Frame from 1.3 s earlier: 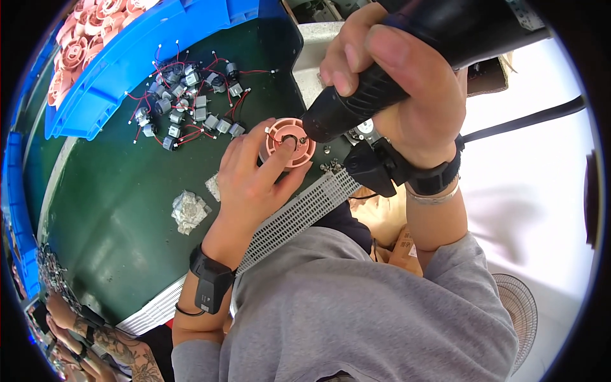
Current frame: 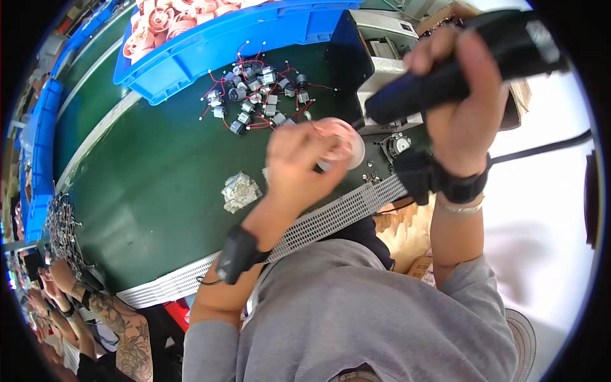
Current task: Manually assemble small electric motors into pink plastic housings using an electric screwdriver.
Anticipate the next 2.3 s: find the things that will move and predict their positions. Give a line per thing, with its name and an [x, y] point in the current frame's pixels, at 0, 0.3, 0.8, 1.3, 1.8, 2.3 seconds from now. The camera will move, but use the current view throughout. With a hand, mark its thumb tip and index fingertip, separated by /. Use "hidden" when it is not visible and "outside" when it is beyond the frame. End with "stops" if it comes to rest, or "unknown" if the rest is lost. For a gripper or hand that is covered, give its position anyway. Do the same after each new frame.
black electric screwdriver: [458, 73] outside stops
pink plastic housing with motor: [331, 141] [115, 146] [83, 192] stops
pink plastic housing: hidden hidden hidden [147, 37] [227, 94] [338, 134]
small silver motor with wires: hidden hidden hidden [264, 91] [282, 101] [371, 117]
left hand: [339, 155]/[330, 141] [122, 148]/[114, 142] [117, 90]/[106, 82] [160, 32]/[145, 23] [195, 78]/[221, 61] [347, 160]/[326, 103]
right hand: [473, 46]/[450, 25] [301, 126]/[301, 103] [298, 137]/[298, 119] [268, 98]/[258, 84] [279, 113]/[279, 81] [376, 133]/[377, 107]

